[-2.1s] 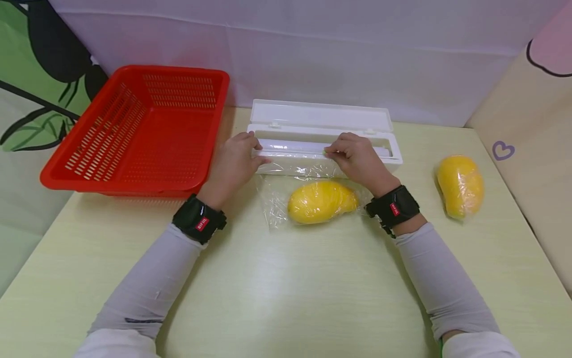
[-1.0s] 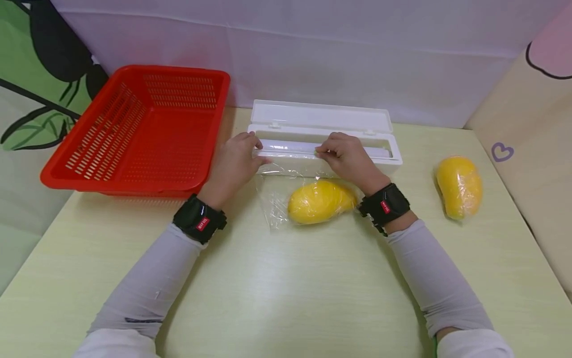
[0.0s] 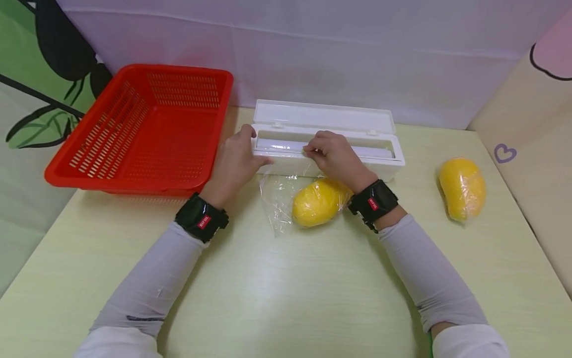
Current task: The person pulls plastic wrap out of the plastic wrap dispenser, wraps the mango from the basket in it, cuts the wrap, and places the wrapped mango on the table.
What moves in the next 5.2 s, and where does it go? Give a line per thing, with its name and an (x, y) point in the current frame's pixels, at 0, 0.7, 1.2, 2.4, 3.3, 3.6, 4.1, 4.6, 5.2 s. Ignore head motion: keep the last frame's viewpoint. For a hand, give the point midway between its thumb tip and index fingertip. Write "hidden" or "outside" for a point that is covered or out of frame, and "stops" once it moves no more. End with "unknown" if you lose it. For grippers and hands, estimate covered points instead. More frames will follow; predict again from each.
yellow mango: (319, 203) (318, 203) (314, 202) (309, 200) (305, 200) (303, 200) (300, 198) (295, 196) (289, 194)
clear plastic wrap sheet: (301, 197) (299, 197) (298, 197) (295, 197) (292, 197) (291, 197) (288, 196) (285, 196) (281, 195)
right hand: (296, 154) (292, 154) (287, 153) (280, 152) (274, 153) (272, 152) (268, 152) (264, 152) (259, 151)

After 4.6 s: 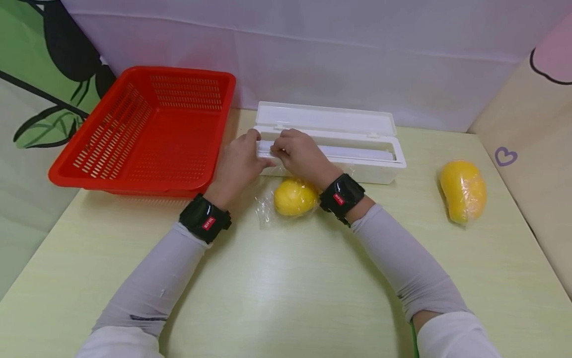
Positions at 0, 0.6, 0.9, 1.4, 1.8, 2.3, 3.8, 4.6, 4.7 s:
yellow mango: (296, 197) (290, 195) (287, 194) (278, 189) (278, 190) (277, 189) (295, 192) stops
clear plastic wrap sheet: (286, 197) (282, 196) (280, 194) (276, 190) (275, 191) (276, 190) (294, 194) stops
left hand: (260, 153) (259, 152) (258, 151) (254, 150) (254, 149) (253, 146) (280, 173) (284, 198) (284, 197)
right hand: (265, 153) (261, 153) (258, 152) (252, 151) (249, 151) (249, 152) (304, 161) (295, 186) (296, 184)

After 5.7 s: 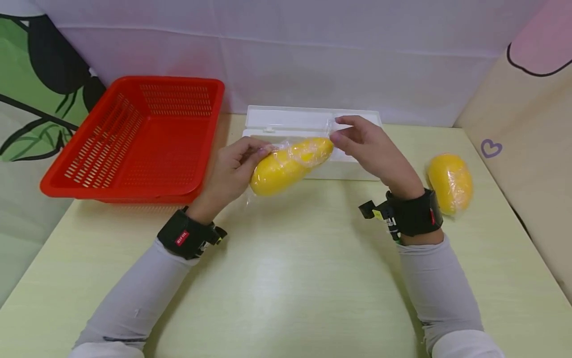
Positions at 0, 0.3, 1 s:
yellow mango: (290, 166) (298, 176) hidden
clear plastic wrap sheet: (290, 163) (298, 172) hidden

